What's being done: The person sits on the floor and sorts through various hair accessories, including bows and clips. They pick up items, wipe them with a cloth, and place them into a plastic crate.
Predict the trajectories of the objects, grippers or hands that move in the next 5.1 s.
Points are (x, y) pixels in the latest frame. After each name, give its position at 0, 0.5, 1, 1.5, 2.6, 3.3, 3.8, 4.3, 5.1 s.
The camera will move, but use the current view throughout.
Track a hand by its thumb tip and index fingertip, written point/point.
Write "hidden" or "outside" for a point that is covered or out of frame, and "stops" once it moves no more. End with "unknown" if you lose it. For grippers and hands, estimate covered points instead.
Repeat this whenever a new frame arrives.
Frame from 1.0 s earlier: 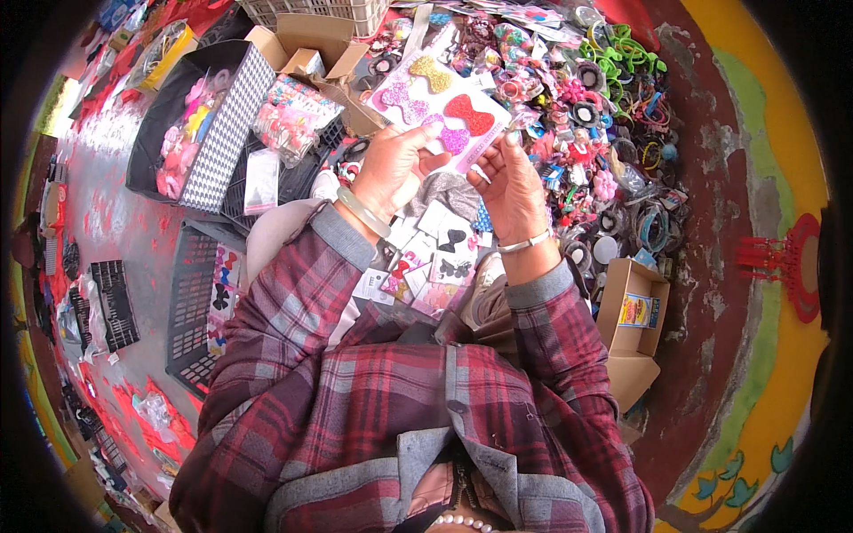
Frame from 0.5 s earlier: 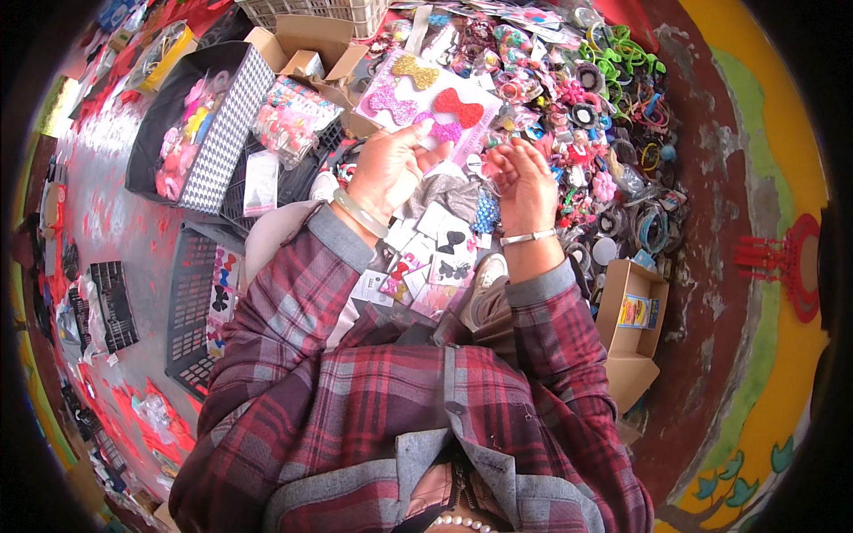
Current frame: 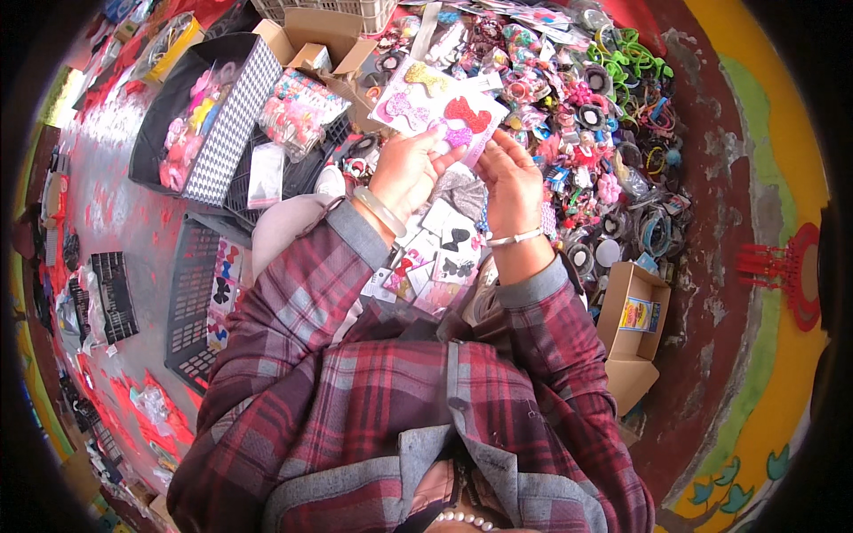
pack of four glitter bows on a white card: (437, 112) (460, 129) (486, 121) (481, 116) (480, 153) (390, 81) (388, 109) (398, 125) hidden
grey wiping cloth: (460, 192) (460, 192) (460, 192) (460, 192) (460, 192) (460, 192) (489, 150) (510, 121) (350, 89)
left hand: (437, 130)/(446, 126) (453, 147)/(461, 136) (467, 150)/(477, 153) (456, 151)/(458, 143) (459, 142)/(469, 132) (360, 87)/(367, 75) (357, 113)/(373, 101) (371, 114)/(385, 110) (388, 91)/(443, 85)
right hand: (493, 143)/(492, 131) (516, 153)/(507, 155) (531, 148)/(523, 145) (520, 149)/(515, 148) (523, 139)/(555, 104) (496, 167)/(501, 156) (457, 194)/(462, 179) (564, 130)/(548, 119) (409, 156)/(410, 124)

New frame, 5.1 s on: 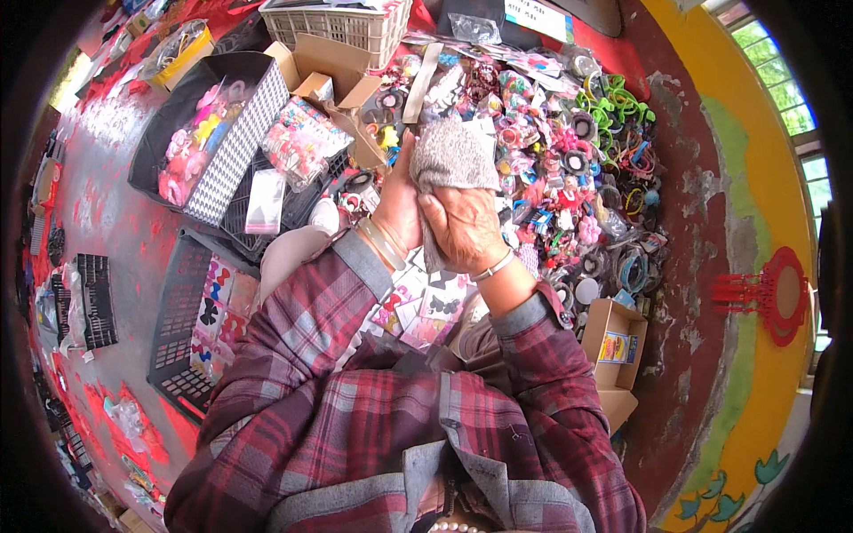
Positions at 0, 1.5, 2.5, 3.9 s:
pack of four glitter bows on a white card: hidden hidden (462, 178) (444, 238)
grey wiping cloth: (453, 160) (462, 161) (540, 188) (591, 245)
left hand: (409, 136)/(457, 136) (407, 129)/(450, 128) (437, 149)/(461, 145) (449, 212)/(454, 214)
right hand: (423, 200)/(425, 169) (420, 201)/(432, 176) (551, 138)/(544, 129) (513, 197)/(490, 189)

